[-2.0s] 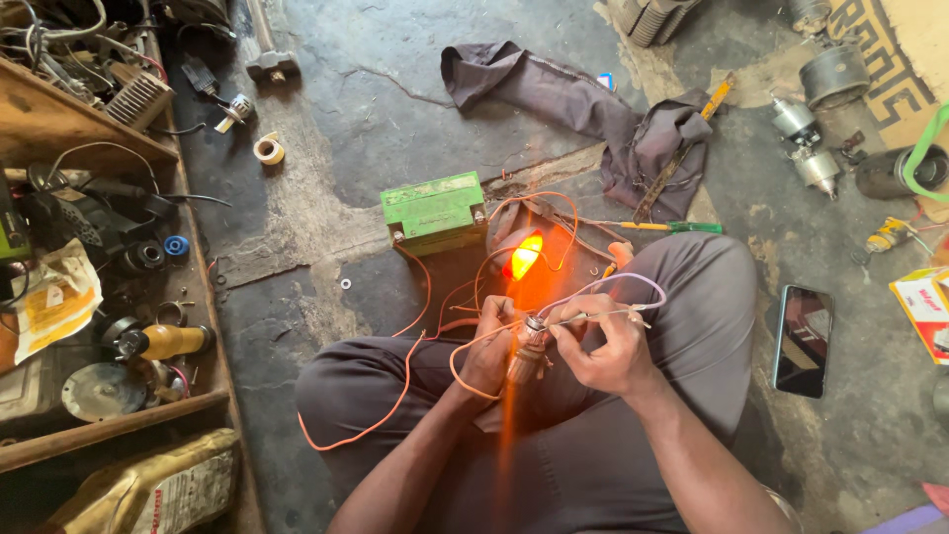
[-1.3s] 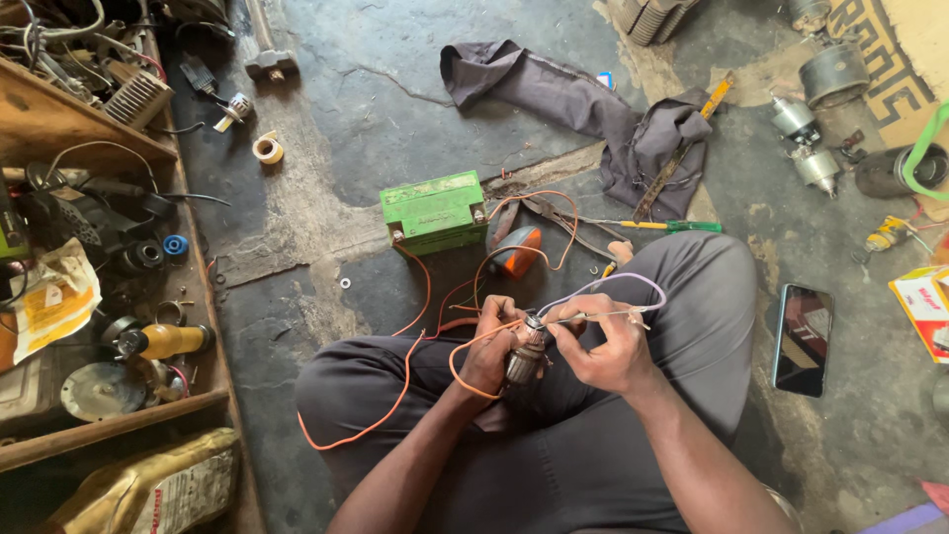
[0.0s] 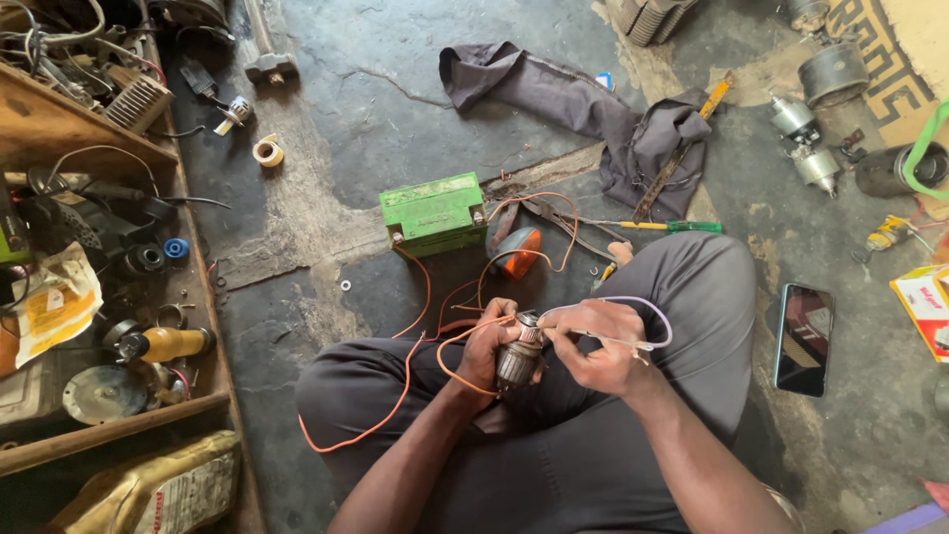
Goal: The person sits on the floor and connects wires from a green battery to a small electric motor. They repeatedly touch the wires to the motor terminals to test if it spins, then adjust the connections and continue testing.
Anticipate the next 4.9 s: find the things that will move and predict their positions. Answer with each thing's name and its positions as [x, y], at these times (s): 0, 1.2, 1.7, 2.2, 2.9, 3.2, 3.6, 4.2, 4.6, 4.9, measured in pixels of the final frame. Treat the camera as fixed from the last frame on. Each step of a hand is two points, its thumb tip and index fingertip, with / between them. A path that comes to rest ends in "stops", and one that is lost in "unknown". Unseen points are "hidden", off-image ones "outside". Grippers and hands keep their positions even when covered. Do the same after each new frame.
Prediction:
test probe with purple wire: [590, 337] [588, 351] stops

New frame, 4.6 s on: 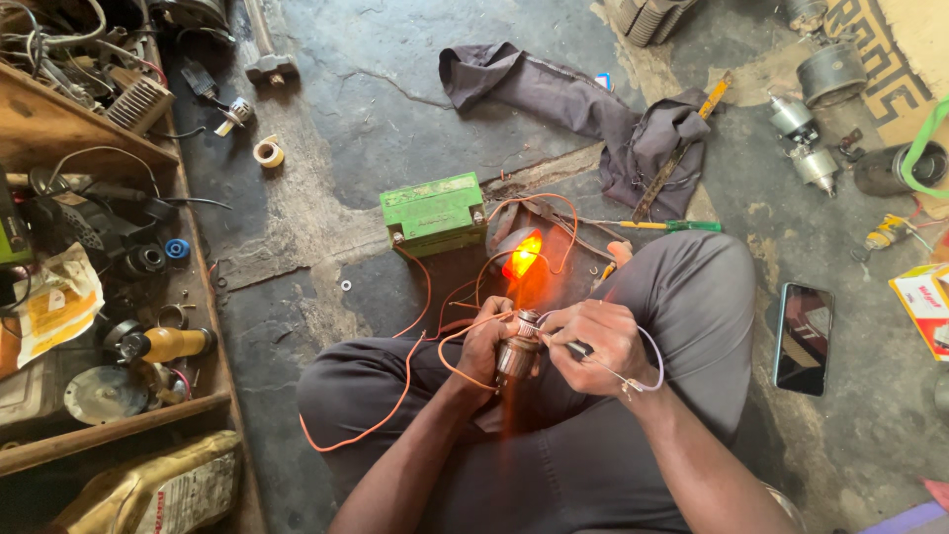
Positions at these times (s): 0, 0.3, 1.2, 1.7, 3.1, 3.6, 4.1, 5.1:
test probe with purple wire: [581, 350] [582, 350] [581, 352] [581, 353] [593, 341] [577, 352] [573, 344] [577, 331]
orange wire: [440, 349] [439, 349] [441, 349] [441, 349] [458, 359] [472, 364] [469, 355] [458, 356]
left hand: [512, 326]/[511, 315] [509, 325]/[512, 311] [511, 325]/[509, 314] [512, 326]/[510, 313] [525, 333]/[515, 316] [533, 340]/[524, 322] [532, 341]/[522, 321] [528, 330]/[524, 322]
right hand: [550, 335]/[559, 338] [552, 339]/[562, 340] [551, 337]/[562, 340] [553, 338]/[562, 344] [561, 324]/[571, 329] [541, 336]/[532, 327] [540, 333]/[548, 328] [537, 326]/[554, 317]

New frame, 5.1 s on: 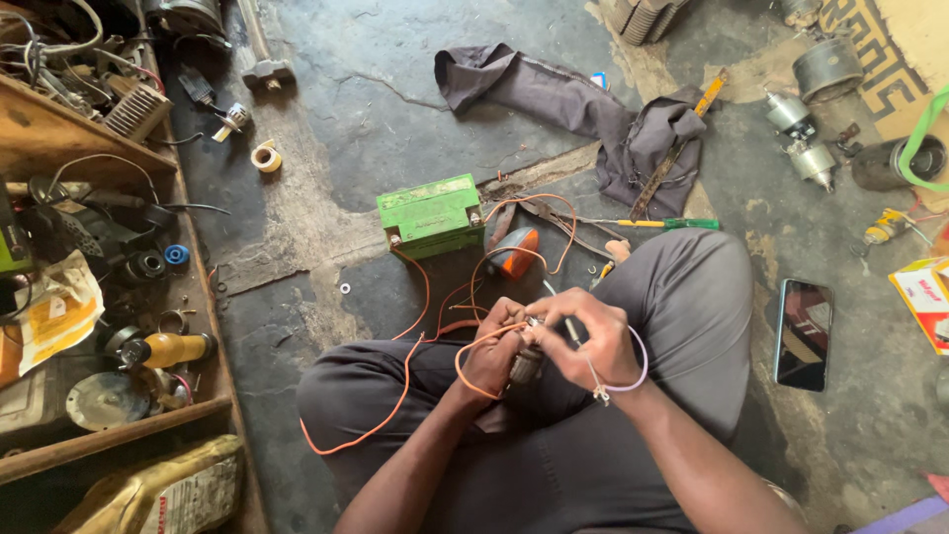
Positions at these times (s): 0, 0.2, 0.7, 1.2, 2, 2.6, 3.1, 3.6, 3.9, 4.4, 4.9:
test probe with purple wire: [575, 334] [589, 321] [595, 337] [588, 328] [585, 337] [587, 330] [603, 300] [613, 290] [616, 291] [603, 312] [590, 327]
orange wire: [457, 359] [451, 357] [449, 355] [449, 355] [447, 353] [446, 352] [452, 357] [468, 378] [470, 372] [448, 359] [444, 355]
left hand: [527, 332]/[522, 324] [522, 333]/[515, 324] [516, 327]/[509, 317] [521, 325]/[513, 316] [515, 321]/[510, 313] [514, 321]/[516, 310] [530, 330]/[520, 316] [537, 358]/[558, 300] [534, 350]/[550, 293] [519, 328]/[523, 278] [512, 326]/[519, 278]
right hand: [536, 328]/[552, 320] [571, 296]/[570, 287] [555, 316]/[549, 311] [558, 314]/[571, 327] [547, 320]/[564, 332] [550, 315]/[569, 326] [569, 305]/[585, 302] [578, 294]/[593, 291] [584, 292]/[597, 290] [561, 309]/[583, 308] [555, 315]/[569, 322]

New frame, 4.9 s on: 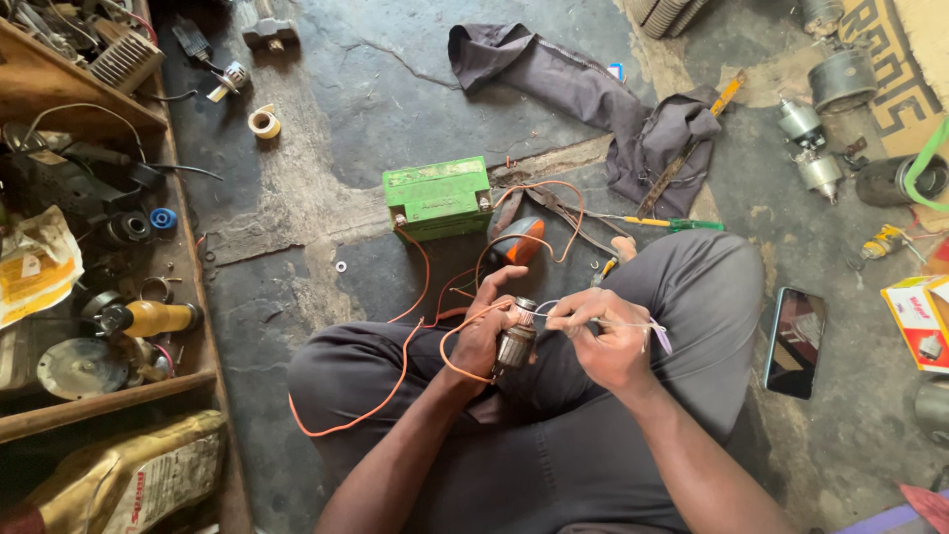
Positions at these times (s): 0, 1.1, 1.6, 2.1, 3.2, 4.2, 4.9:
small motor armature: [515, 343] [513, 344] [512, 343] [514, 347] [520, 355] [531, 359] [534, 373]
test probe with purple wire: [596, 323] [590, 342] [592, 340] [598, 322] [608, 304] [591, 314] [630, 277]
orange wire: [442, 346] [439, 346] [438, 345] [439, 345] [448, 345] [465, 346] [467, 361]
left hand: [514, 318]/[521, 270] [511, 315]/[527, 273] [510, 312]/[529, 275] [513, 317]/[534, 281] [526, 329]/[552, 294] [540, 332]/[555, 316] [544, 359]/[573, 299]
right hand: [559, 310]/[575, 317] [558, 320]/[570, 331] [562, 318]/[571, 330] [569, 307]/[584, 321] [567, 306]/[599, 317] [571, 304]/[571, 306] [601, 275]/[613, 272]

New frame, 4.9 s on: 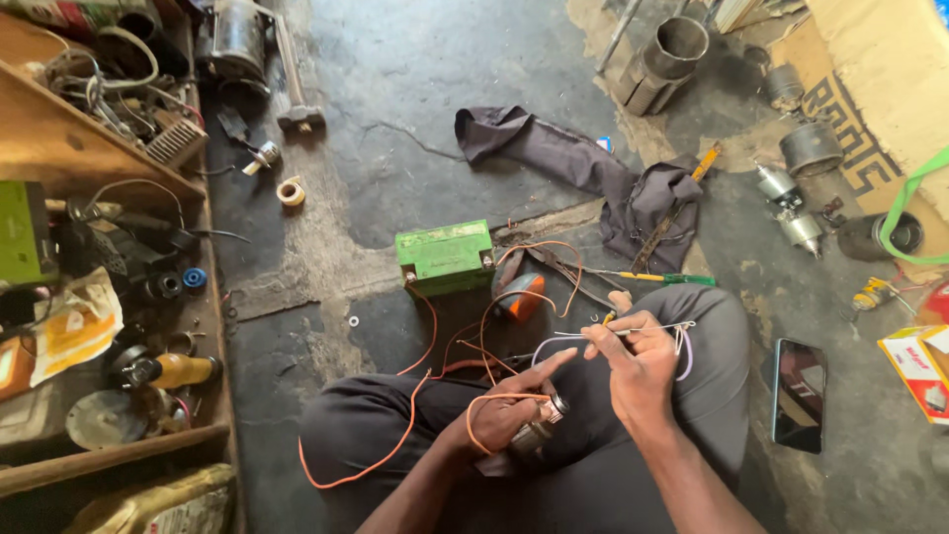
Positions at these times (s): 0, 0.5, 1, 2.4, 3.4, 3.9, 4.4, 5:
small motor armature: [534, 427] [532, 428] [509, 399] stops
test probe with purple wire: [623, 332] [617, 334] [596, 371] [573, 395] [580, 391] stops
orange wire: [469, 415] [462, 420] [438, 402] stops
left hand: [544, 414]/[570, 354] [539, 410]/[545, 332] [513, 375]/[507, 306] [503, 376]/[512, 312] [514, 376]/[515, 318] stops
right hand: [595, 330]/[607, 327] [598, 332]/[606, 334] [576, 365]/[594, 366] [539, 374]/[557, 379] [543, 372]/[568, 377] [547, 368]/[568, 373] [546, 372]/[570, 382] [549, 372]/[570, 381]

